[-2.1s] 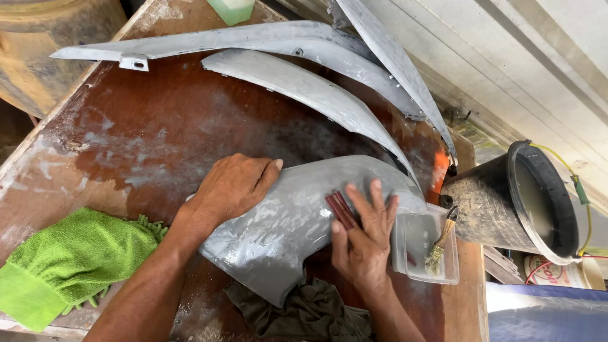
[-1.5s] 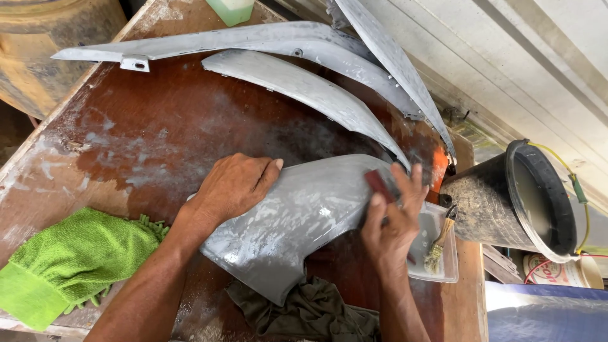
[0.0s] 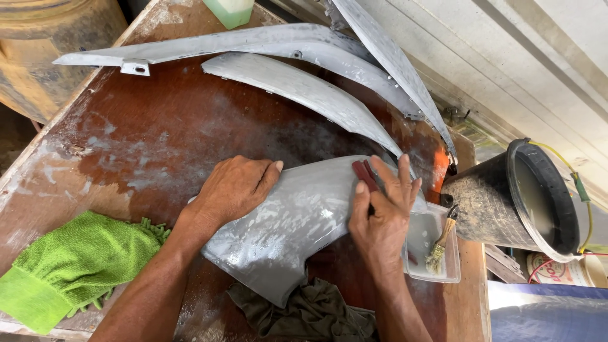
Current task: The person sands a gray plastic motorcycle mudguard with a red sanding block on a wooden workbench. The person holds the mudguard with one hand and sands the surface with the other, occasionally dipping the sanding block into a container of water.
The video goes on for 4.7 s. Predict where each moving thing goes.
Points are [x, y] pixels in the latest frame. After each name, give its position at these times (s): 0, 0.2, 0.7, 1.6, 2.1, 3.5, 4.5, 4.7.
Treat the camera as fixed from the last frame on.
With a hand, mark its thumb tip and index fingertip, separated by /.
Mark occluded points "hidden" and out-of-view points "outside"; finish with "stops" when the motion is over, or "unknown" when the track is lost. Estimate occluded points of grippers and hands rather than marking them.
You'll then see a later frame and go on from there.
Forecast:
red sanding block: [366, 178] [333, 186] [317, 185] [298, 193] [332, 205] [324, 238] [334, 235] [376, 207]
wide gray plastic mudguard: [299, 214] [299, 213] [297, 215] [290, 218] [300, 214] [316, 205] stops
right hand: [364, 184]/[357, 206] [328, 194]/[330, 212] [315, 192]/[315, 207] [292, 202]/[297, 212] [330, 214]/[327, 210] [320, 248]/[315, 232] [332, 245]/[325, 229] [373, 215]/[369, 199]

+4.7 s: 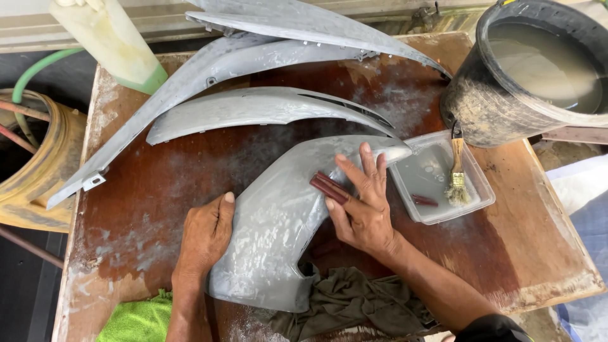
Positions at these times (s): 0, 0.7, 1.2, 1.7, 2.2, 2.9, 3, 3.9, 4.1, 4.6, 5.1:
red sanding block: [330, 188] [300, 238] [292, 246] [294, 240] [291, 240] [309, 197] [301, 215] [313, 198] [293, 242] [310, 195] [321, 183]
left hand: [224, 195]/[226, 228] [229, 197]/[227, 226] [228, 198]/[227, 224] [224, 196]/[227, 229] [225, 197]/[227, 227] [227, 201]/[225, 227] [227, 200]/[227, 226] [224, 198]/[227, 227] [224, 197]/[227, 227] [226, 201]/[231, 196] [255, 211]/[249, 180]
right hand: [328, 199]/[321, 184] [301, 250]/[291, 238] [294, 258]/[284, 244] [290, 253]/[285, 242] [286, 252]/[288, 244] [305, 209]/[322, 230] [295, 223]/[302, 235] [308, 208]/[310, 202] [290, 254]/[287, 244] [304, 208]/[306, 205] [319, 195]/[318, 200]

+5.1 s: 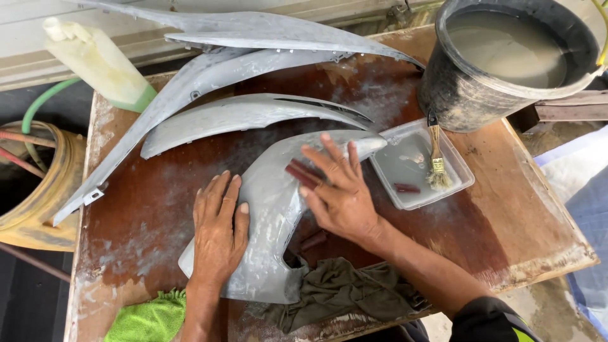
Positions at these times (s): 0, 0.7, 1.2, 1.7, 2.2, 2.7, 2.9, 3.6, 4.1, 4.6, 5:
red sanding block: [305, 176] hidden hidden hidden [423, 147] [422, 142] [425, 142] [407, 135] [298, 183] [288, 211] [289, 208]
wide gray plastic mudguard: [271, 204] [270, 213] [270, 213] [270, 213] [270, 213] [270, 213] [270, 213] [270, 213] [275, 225] [263, 229] [261, 230]
left hand: [245, 208]/[237, 180] [406, 196]/[398, 166] [403, 160]/[401, 156] [409, 159]/[401, 159] [412, 171]/[407, 157] [413, 170]/[405, 166] [406, 163]/[406, 161] [384, 139]/[385, 129] [260, 186]/[247, 168] [229, 196]/[236, 190] [227, 198]/[234, 193]
right hand: [304, 187]/[304, 192] [395, 164]/[395, 155] [415, 169]/[408, 158] [420, 164]/[427, 163] [426, 159]/[432, 157] [430, 153]/[428, 146] [426, 153]/[429, 147] [396, 145]/[398, 141] [292, 198]/[300, 192] [284, 220]/[278, 208] [283, 220]/[278, 208]

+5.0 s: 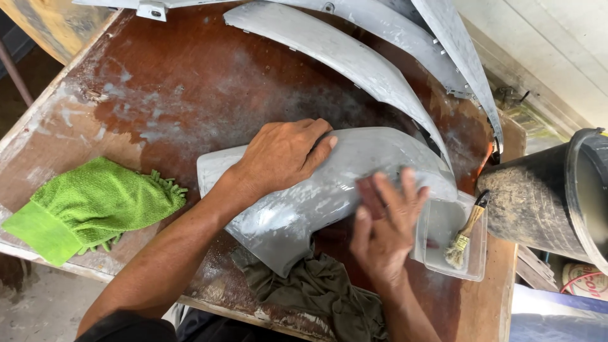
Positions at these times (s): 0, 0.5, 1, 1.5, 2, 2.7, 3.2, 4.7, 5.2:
red sanding block: [371, 197] [343, 216] [337, 231] [366, 211] [339, 227] [349, 220] [326, 234] [375, 201] [382, 201]
right hand: [359, 203]/[355, 186] [336, 216]/[332, 211] [330, 232]/[328, 217] [356, 217]/[356, 198] [331, 228]/[328, 213] [337, 227]/[333, 211] [321, 235]/[317, 226] [368, 203]/[366, 192] [375, 199]/[372, 190]

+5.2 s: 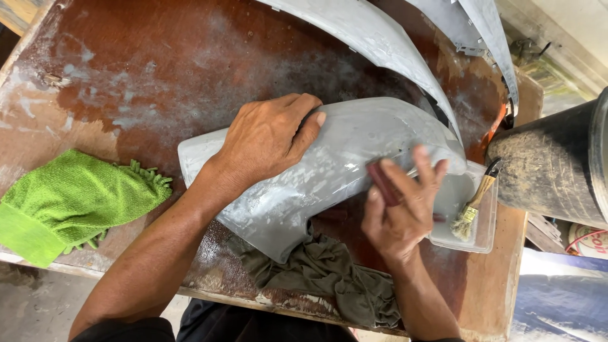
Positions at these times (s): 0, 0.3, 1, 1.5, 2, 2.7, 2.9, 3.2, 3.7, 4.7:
red sanding block: [384, 182] [387, 179] [416, 168] [421, 167] [418, 168] [399, 175] [412, 169] [422, 166] [423, 165] [354, 198]
left hand: [318, 116]/[313, 112] [318, 117]/[312, 112] [319, 116]/[313, 112] [319, 117]/[313, 111] [319, 116]/[317, 110] [320, 119]/[329, 113] [321, 117]/[327, 113] stops
right hand: [377, 181]/[373, 171] [381, 177]/[378, 165] [409, 164]/[405, 154] [413, 163]/[410, 151] [411, 164]/[408, 150] [391, 171]/[386, 164] [406, 167]/[402, 154] [411, 164]/[407, 155] [413, 164]/[411, 152] [348, 194]/[345, 185]

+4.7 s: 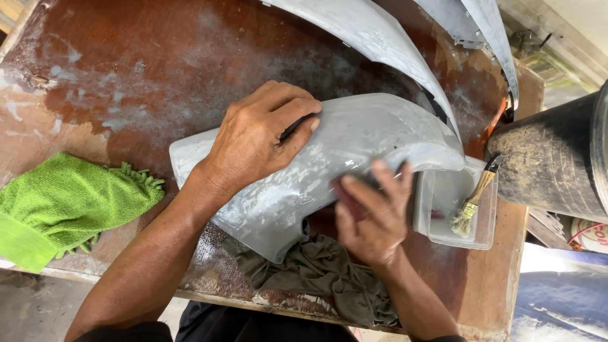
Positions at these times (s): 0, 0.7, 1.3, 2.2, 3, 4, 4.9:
red sanding block: [349, 197] [382, 179] [339, 199] [383, 163] [374, 167] [401, 148] [397, 140]
right hand: [343, 193]/[340, 184] [373, 178]/[372, 172] [332, 195]/[331, 189] [375, 162]/[370, 155] [365, 164]/[362, 157] [395, 148]/[390, 141] [389, 141]/[383, 136]

